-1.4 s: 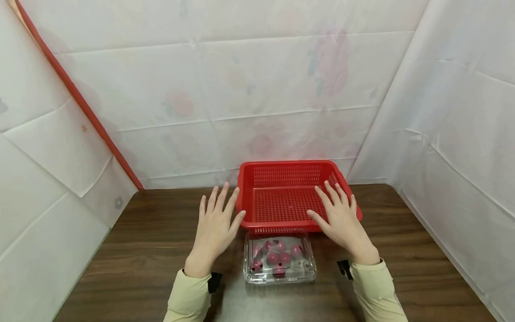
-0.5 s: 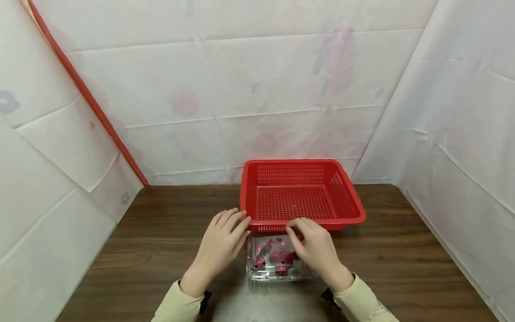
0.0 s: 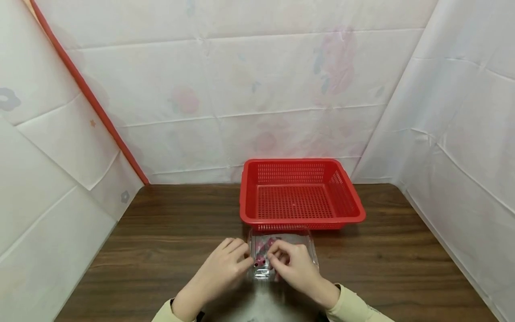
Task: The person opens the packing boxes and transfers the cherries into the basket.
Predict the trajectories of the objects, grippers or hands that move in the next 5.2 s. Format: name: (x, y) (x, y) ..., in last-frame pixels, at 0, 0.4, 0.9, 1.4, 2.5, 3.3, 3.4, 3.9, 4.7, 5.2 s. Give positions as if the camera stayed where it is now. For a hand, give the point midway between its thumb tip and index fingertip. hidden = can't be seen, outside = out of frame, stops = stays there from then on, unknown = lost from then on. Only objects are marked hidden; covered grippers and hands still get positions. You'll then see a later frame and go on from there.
left hand: (242, 263) (244, 277) (246, 277) (247, 277) (245, 275) (248, 272) (247, 273) (247, 275) (283, 273) (305, 273)
right hand: (260, 261) (251, 287) (242, 295) (241, 292) (250, 283) (249, 282) (250, 282) (249, 288) (280, 298) (298, 291)

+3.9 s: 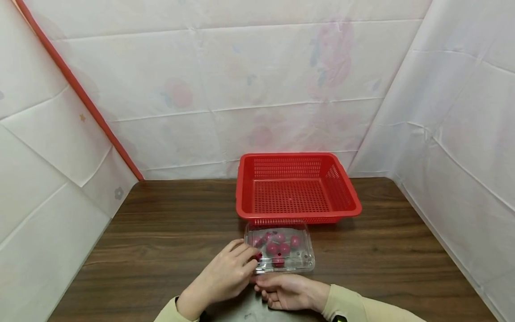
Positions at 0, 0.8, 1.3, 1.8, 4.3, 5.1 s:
left hand: (245, 270) (280, 268) (302, 267) (305, 265) (314, 262) (296, 264)
right hand: (247, 283) (278, 292) (295, 285) (304, 274) (311, 273) (306, 272)

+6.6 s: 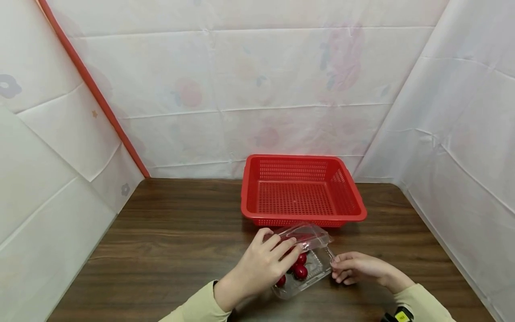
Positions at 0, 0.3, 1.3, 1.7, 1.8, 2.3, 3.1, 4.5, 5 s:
clear plastic clamshell box: (296, 259) (297, 262) (295, 267) (291, 268) (290, 268) (284, 265) (278, 264) (278, 261) (277, 259)
left hand: (290, 252) (287, 247) (265, 243) (252, 245) (248, 246) (228, 251) (213, 261) stops
right hand: (327, 269) (329, 268) (329, 256) (325, 252) (324, 251) (322, 247) (316, 241) (315, 235) (316, 236)

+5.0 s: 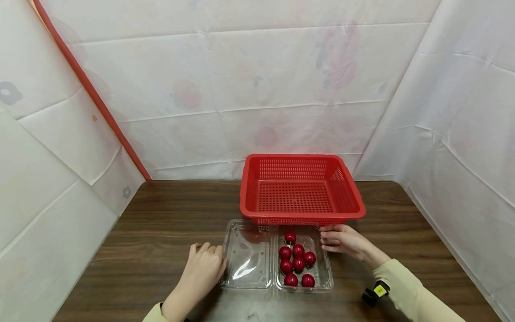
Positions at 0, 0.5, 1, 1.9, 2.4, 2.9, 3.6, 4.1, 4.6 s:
left hand: (215, 260) (217, 263) (219, 263) (217, 258) (234, 254) (256, 257) (265, 260) stops
right hand: (315, 234) (315, 235) (314, 234) (316, 232) (322, 230) (317, 229) (304, 233) (294, 245) (289, 252)

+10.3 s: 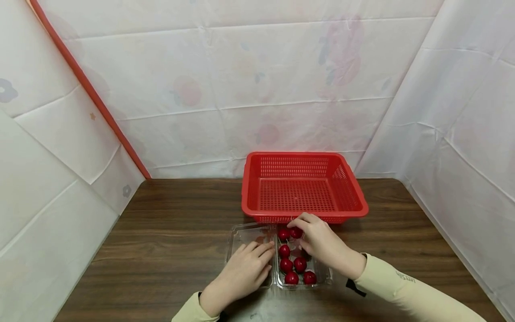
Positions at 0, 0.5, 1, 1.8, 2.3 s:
dark red cherry: (295, 233) (297, 220) (294, 208) (293, 193) hidden
right hand: (287, 234) (287, 223) (286, 211) (285, 196) unknown

